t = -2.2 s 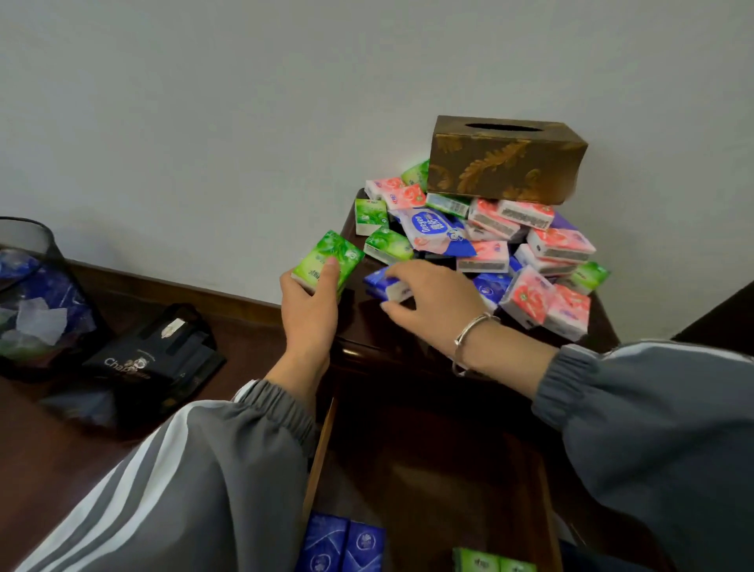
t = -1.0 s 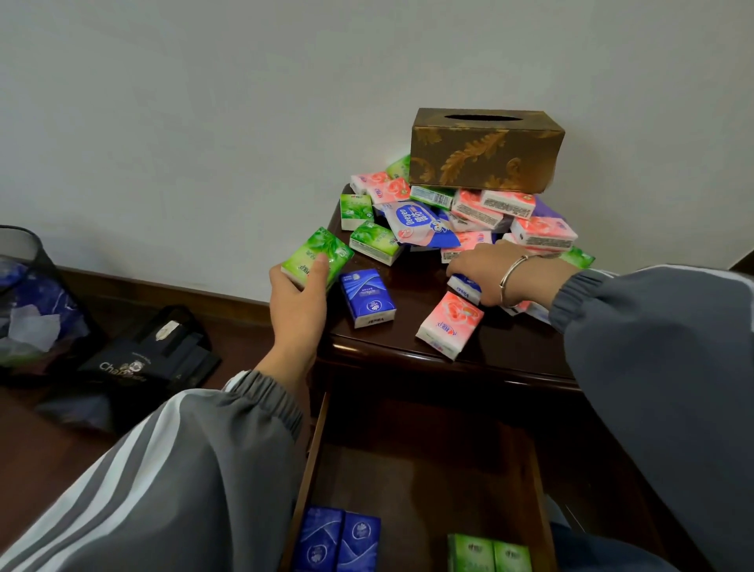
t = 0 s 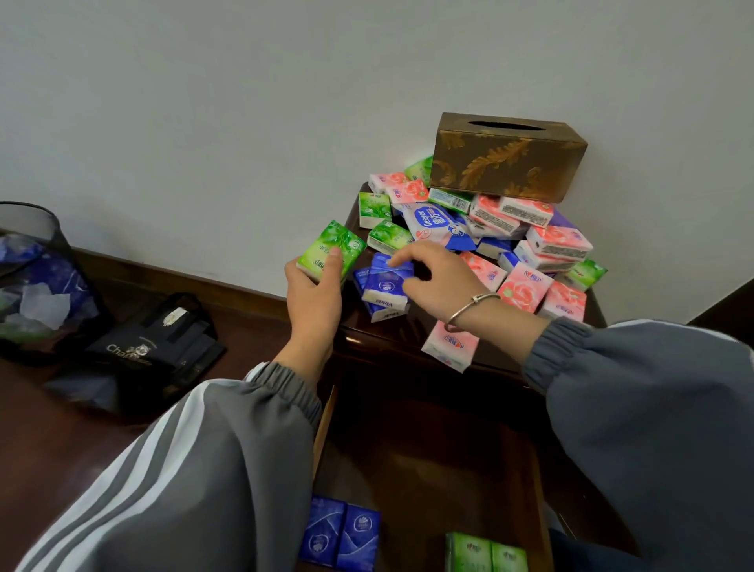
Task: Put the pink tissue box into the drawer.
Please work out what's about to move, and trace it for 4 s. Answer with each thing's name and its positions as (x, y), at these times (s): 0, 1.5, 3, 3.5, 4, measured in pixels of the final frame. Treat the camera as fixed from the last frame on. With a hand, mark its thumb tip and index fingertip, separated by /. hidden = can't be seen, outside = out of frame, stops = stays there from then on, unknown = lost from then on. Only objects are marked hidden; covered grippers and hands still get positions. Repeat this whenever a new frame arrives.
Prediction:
pair of green tissue packs: (331, 251) (298, 433) (435, 521) (506, 497) (501, 486)
blue tissue pack: (379, 302) (403, 557) hidden hidden hidden
blue tissue pack: (389, 281) (407, 524) (394, 551) stops
pink tissue pack: (451, 344) (451, 344) (451, 344) (451, 344) (491, 472)
left hand: (332, 248)/(319, 261) (299, 428)/(300, 423) (428, 512)/(424, 507) (450, 473)/(445, 434) (446, 481)/(425, 450)
right hand: (408, 280)/(392, 263) (395, 541)/(403, 523) (440, 524)/(436, 486) (509, 492)/(517, 466) (505, 484)/(510, 455)

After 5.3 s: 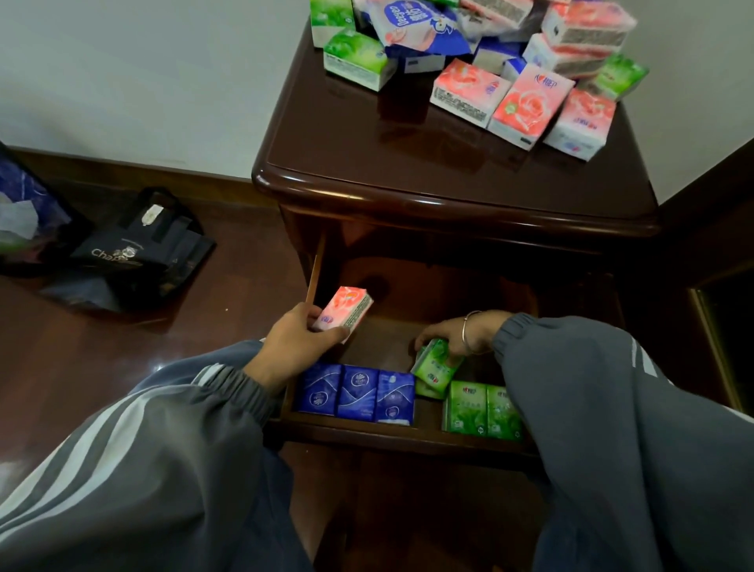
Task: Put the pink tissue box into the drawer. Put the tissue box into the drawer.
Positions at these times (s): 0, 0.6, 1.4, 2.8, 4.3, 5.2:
pair of green tissue packs: (436, 367) (433, 364) (435, 365) (428, 403) stops
pink tissue pack: (344, 313) (351, 304) (352, 296) (354, 296) (371, 151) hidden
pink tissue pack: (469, 92) (469, 92) (469, 92) (469, 92) (469, 92) (479, 113)
pink tissue pack: (530, 106) (530, 106) (530, 106) (530, 106) (519, 134) (537, 152)
left hand: (345, 327)/(326, 310) (352, 318)/(332, 300) (355, 309)/(334, 291) (355, 310)/(332, 289) (377, 186)/(363, 127) (486, 113)/(472, 80)
right hand: (453, 357)/(418, 347) (445, 345)/(413, 332) (442, 346)/(413, 335) (412, 386)/(418, 367) (512, 133)/(530, 110) (535, 158)/(554, 120)

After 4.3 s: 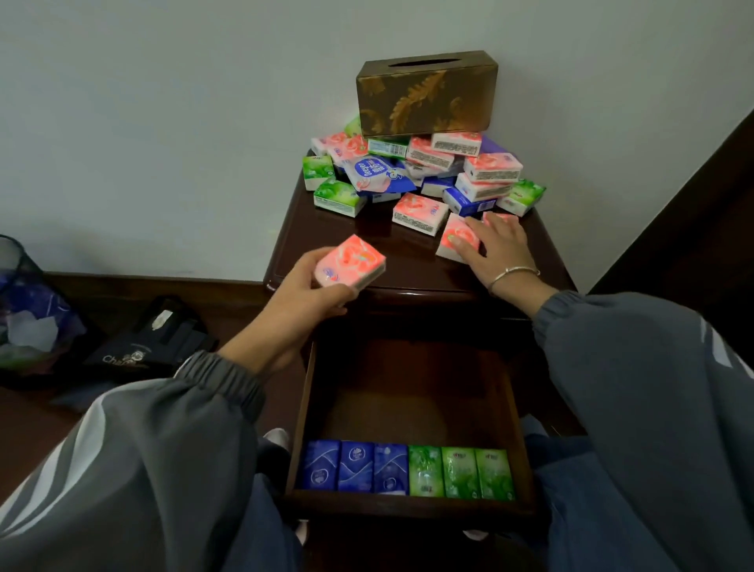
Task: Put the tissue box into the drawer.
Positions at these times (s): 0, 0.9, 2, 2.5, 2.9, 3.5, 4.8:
pink tissue pack: (350, 264) hidden (337, 321) (342, 416) hidden hidden hidden
pink tissue pack: (421, 213) (428, 226) (368, 316) (368, 413) (344, 405) (357, 402) (336, 412)
pink tissue pack: (459, 238) (473, 251) (481, 261) (477, 273) (461, 402) (447, 408) (365, 417)
pink tissue pack: (501, 224) (506, 233) (501, 248) (492, 320) (484, 385) (468, 401) (398, 395)
left hand: (356, 287)/(344, 248) (433, 227)/(421, 205) (374, 315)/(339, 309) (375, 411)/(350, 403) (348, 403)/(334, 389) (354, 409)/(360, 365) (318, 413)/(304, 408)
right hand: (453, 239)/(465, 221) (471, 256)/(481, 228) (464, 260)/(487, 244) (460, 280)/(483, 252) (447, 411)/(461, 375) (434, 410)/(450, 386) (370, 400)/(377, 397)

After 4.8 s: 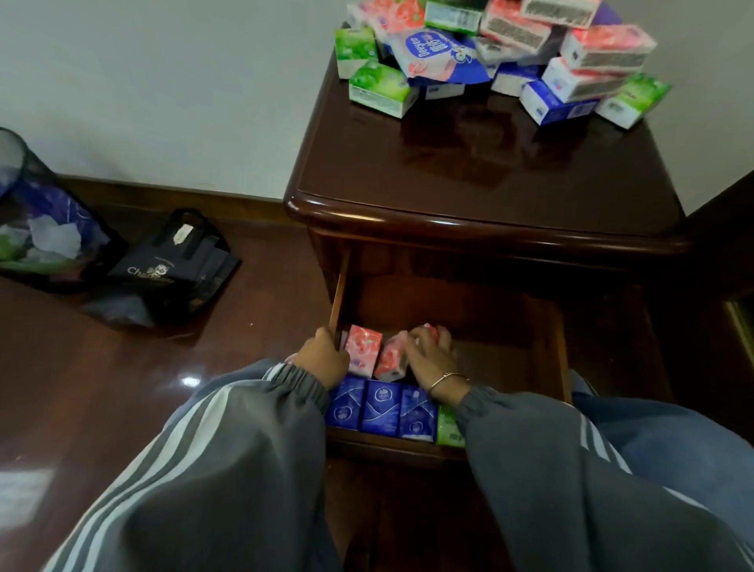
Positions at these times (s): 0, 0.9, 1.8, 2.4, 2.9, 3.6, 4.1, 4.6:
pink tissue pack: (429, 336) (412, 335) (408, 344) (388, 357) stops
pair of pink tissue packs: (600, 61) (600, 61) (600, 61) (600, 61) (600, 61) (600, 61) (600, 61) (618, 56)
green tissue pack: (383, 88) (383, 88) (383, 88) (383, 88) (383, 88) (387, 112) (386, 204) hidden
green tissue pack: (356, 51) (356, 51) (356, 51) (356, 51) (356, 51) (357, 55) (356, 137) (352, 129)
left hand: (344, 350)/(329, 343) (353, 347)/(331, 336) (350, 351)/(331, 334) (346, 341)/(332, 336) (352, 112)/(335, 107) (383, 75)/(368, 58) (394, 162)/(370, 142) (607, 95)/(643, 18)
right hand: (400, 341)/(407, 337) (382, 366)/(397, 338) (390, 352)/(412, 333) (398, 356)/(390, 326) (565, 171)/(594, 132) (569, 183)/(586, 150) (571, 184)/(587, 155) (585, 187)/(613, 164)

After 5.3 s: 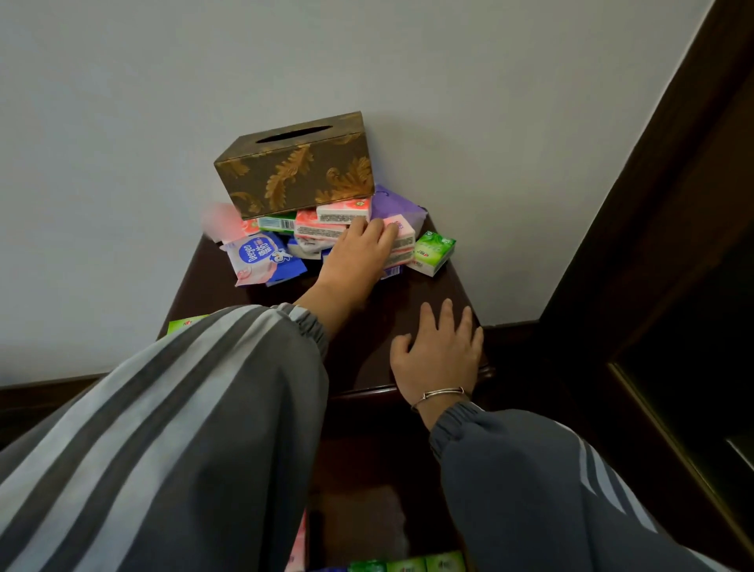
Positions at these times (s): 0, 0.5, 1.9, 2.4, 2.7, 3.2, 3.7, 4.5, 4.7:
pair of pink tissue packs: (396, 239) (364, 244) (16, 449) (57, 452) (67, 456) (120, 480) (233, 500) stops
green tissue pack: hidden hidden (179, 323) (195, 331) (178, 329) (197, 355) (414, 539) (401, 506) (407, 511)
green tissue pack: (186, 324) (186, 324) (186, 324) (186, 324) (187, 348) (186, 363) (398, 546) (398, 519) hidden
left hand: (377, 271)/(392, 222) (355, 269)/(344, 219) outside (0, 488)/(32, 458) (15, 488)/(35, 461) (79, 508)/(95, 483) (206, 513)/(214, 502) (212, 509)/(219, 500) (211, 510)/(217, 501)
right hand: (406, 336)/(427, 306) (407, 337)/(427, 307) (150, 344)/(200, 303) (213, 320)/(155, 317) (156, 381)/(165, 289) (186, 400)/(190, 341) outside/(390, 516) (392, 536)/(377, 478) (399, 544)/(390, 498)

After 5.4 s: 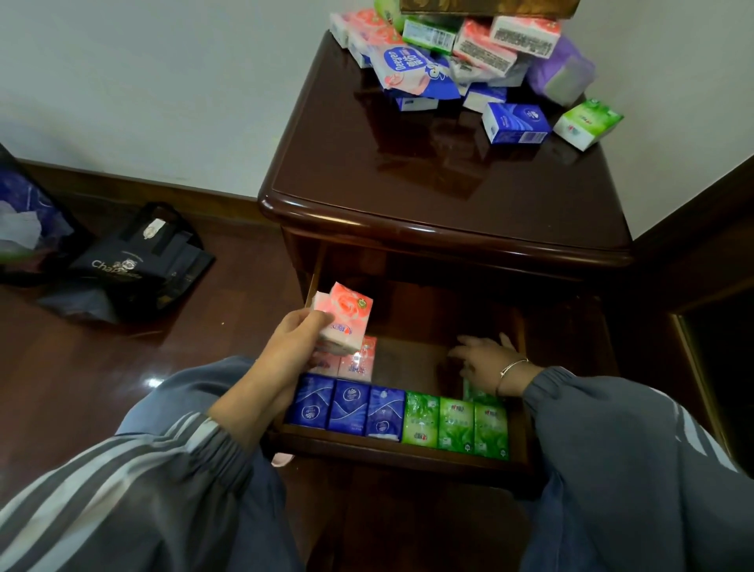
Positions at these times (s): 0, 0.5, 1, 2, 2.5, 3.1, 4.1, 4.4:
pair of pink tissue packs: (344, 317) (382, 336) (412, 351) (391, 361) stops
green tissue pack: (588, 124) (588, 124) (588, 124) (588, 124) (588, 124) (586, 122) (573, 133) (570, 133)
brown tissue box with gold leaf pattern: (488, 6) (488, 6) (488, 6) (488, 6) (488, 6) (488, 6) outside outside
left hand: (331, 312)/(328, 310) (366, 344)/(371, 324) (306, 345)/(286, 332) (307, 353)/(304, 346) (310, 263)/(322, 264) (405, 47)/(389, 10) outside outside
right hand: (461, 369)/(447, 349) (380, 335)/(382, 323) (405, 347)/(424, 334) (431, 347)/(421, 327) (538, 199)/(561, 178) (539, 155)/(607, 105) (536, 150)/(568, 137) (533, 150)/(574, 138)

